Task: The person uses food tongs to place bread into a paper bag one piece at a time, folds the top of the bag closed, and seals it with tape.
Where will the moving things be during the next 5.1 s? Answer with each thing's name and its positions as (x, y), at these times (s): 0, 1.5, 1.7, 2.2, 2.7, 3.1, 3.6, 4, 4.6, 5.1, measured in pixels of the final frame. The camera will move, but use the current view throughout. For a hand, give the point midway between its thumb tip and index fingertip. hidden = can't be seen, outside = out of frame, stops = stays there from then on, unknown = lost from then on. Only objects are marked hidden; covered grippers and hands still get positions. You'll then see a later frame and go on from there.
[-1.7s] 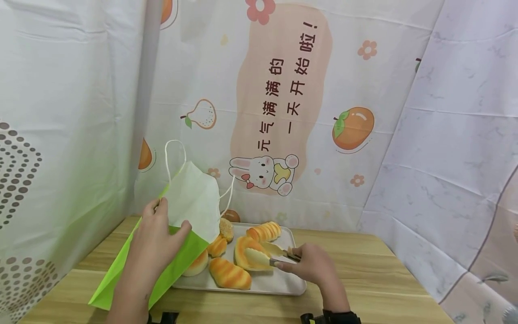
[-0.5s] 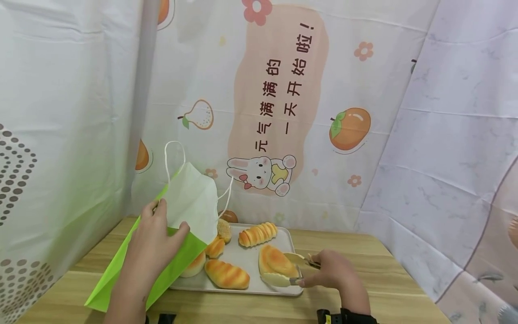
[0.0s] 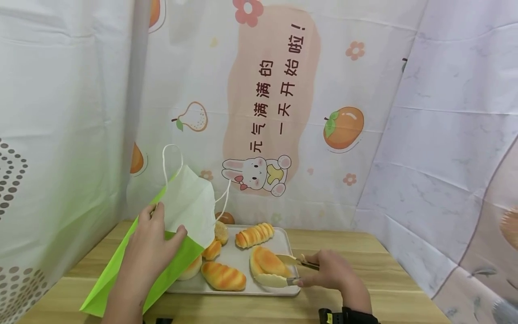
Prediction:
metal tongs with cream tips: (295, 272) (290, 268) (290, 266) (288, 261) stops
triangular bread: (269, 265) (261, 260) (260, 259) (258, 252) (257, 249) (257, 248) (256, 251) stops
right hand: (305, 274) (300, 270) (299, 268) (297, 261) stops

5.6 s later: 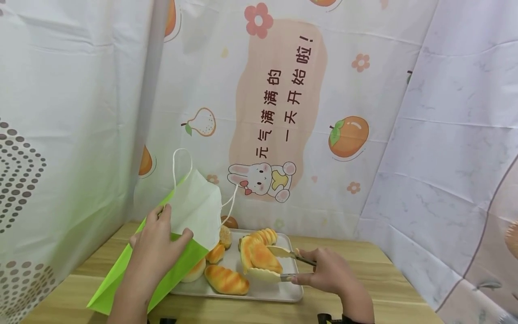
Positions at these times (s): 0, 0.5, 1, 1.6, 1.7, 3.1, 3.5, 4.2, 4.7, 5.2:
green paper bag: (169, 242) (171, 243) (171, 243) (172, 243) (172, 243) (172, 243) (172, 243) (166, 241) (162, 240) (155, 241)
metal tongs with cream tips: (288, 266) (288, 266) (287, 267) (287, 268) (287, 268) (288, 229) (265, 223) (203, 217) (188, 226) (195, 218)
triangular bread: (259, 257) (259, 257) (258, 258) (257, 259) (257, 259) (257, 205) (238, 188) (183, 208) (175, 230) hidden
left hand: (182, 219) (183, 220) (184, 220) (185, 221) (185, 221) (184, 220) (185, 220) (183, 215) (178, 216) (171, 215)
right hand: (298, 268) (298, 268) (298, 269) (297, 271) (297, 271) (298, 236) (277, 228) (216, 232) (199, 230) (206, 227)

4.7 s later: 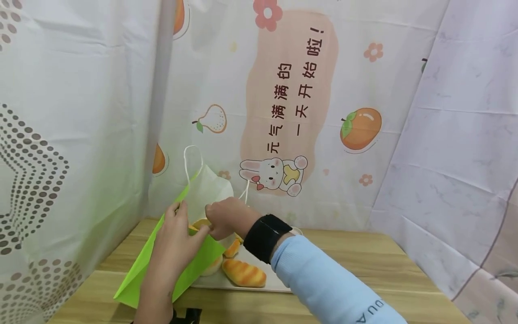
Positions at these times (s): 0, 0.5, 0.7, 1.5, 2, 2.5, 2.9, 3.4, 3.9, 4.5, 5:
metal tongs with cream tips: (206, 224) (213, 216) (226, 200) (282, 274) (270, 276) (278, 264) (285, 263) (292, 262) (295, 254) (292, 247) (291, 241)
striped oval bread: (244, 274) (244, 274) (244, 274) (244, 274) (244, 270) (255, 254) (263, 250) (267, 246) (270, 238) (266, 229) (265, 223)
left hand: (198, 215) (191, 215) (188, 213) stops
right hand: (218, 228) (225, 225) (241, 204) (297, 284) (279, 286) (290, 277) (300, 277) (304, 273) (309, 267) (306, 259) (304, 254)

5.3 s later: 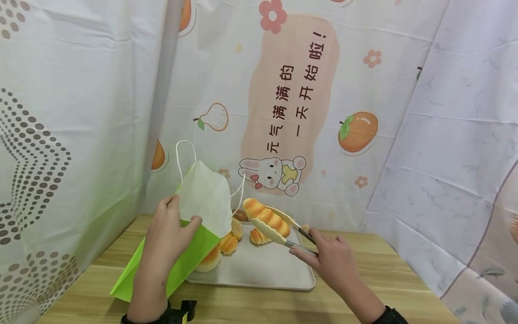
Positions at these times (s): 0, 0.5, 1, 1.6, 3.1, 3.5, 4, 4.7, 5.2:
metal tongs with cream tips: (291, 236) (291, 229) (282, 225) (257, 218) (210, 219) (210, 220) (218, 213) (282, 195) (281, 237)
striped oval bread: (266, 218) (265, 209) (253, 204) (225, 201) (188, 218) (187, 219) (192, 222) stops
right hand: (306, 248) (306, 242) (296, 237) (270, 232) (219, 229) (218, 230) (225, 227) (291, 210) (292, 248)

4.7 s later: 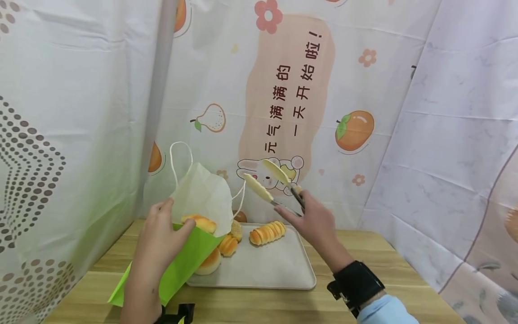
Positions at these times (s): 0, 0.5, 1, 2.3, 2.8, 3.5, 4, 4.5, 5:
metal tongs with cream tips: (282, 194) (281, 237) (278, 243) (310, 258) (296, 253) (286, 265) (294, 259) (291, 261) (293, 256)
ridged spiral bread roll: (267, 233) (267, 233) (268, 233) (285, 250) (281, 249) (266, 255) (265, 248) (263, 249) (262, 245)
right hand: (292, 209) (293, 248) (285, 253) (322, 272) (306, 266) (299, 274) (306, 271) stops

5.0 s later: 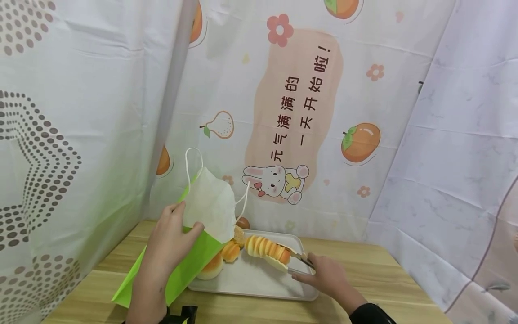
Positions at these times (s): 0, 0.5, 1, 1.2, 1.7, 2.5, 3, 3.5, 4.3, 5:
metal tongs with cream tips: (296, 265) (305, 255) (305, 247) (304, 241) (301, 232) (286, 231) (268, 234) (253, 228) (223, 218) (216, 221)
ridged spiral bread roll: (268, 250) (279, 235) (278, 222) (278, 215) (276, 203) (252, 199) (232, 207) (220, 214) (206, 214) (202, 218)
right hand: (307, 277) (318, 270) (317, 264) (317, 259) (314, 248) (300, 249) (282, 250) (271, 245) (234, 228) (221, 229)

